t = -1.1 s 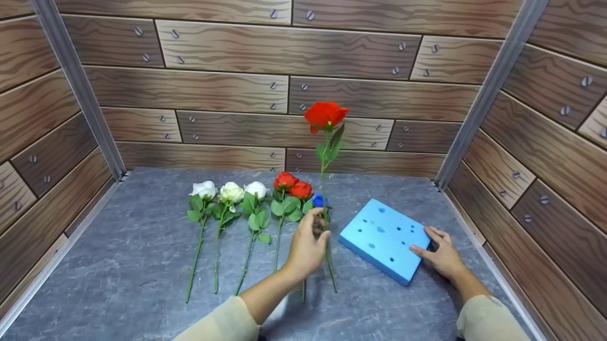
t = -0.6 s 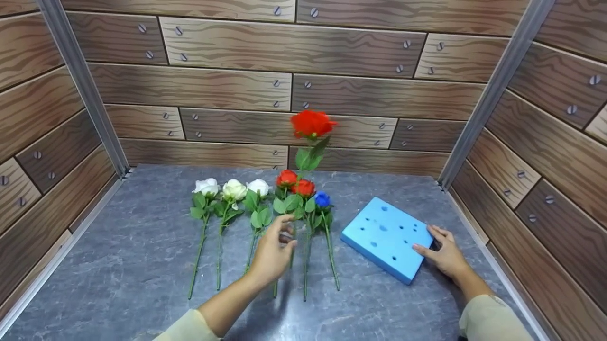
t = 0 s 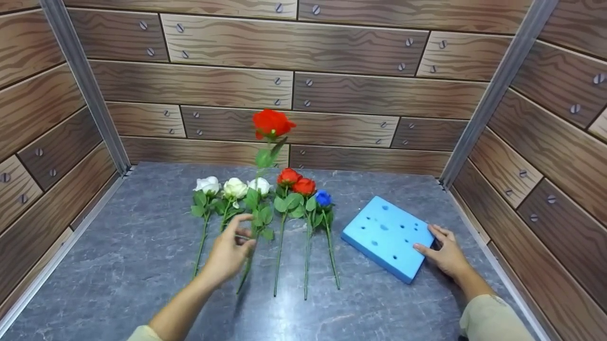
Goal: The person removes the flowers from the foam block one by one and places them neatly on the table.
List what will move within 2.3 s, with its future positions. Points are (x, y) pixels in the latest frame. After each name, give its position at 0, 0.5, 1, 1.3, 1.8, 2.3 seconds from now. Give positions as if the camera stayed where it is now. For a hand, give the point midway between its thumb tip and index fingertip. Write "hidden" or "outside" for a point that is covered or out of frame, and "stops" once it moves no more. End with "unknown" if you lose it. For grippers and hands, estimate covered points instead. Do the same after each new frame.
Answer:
large red rose with long green stem: (259, 181) (226, 191) (194, 202) (172, 205) (158, 215) hidden
left hand: (266, 234) (233, 240) (201, 248) (182, 250) (168, 254) unknown

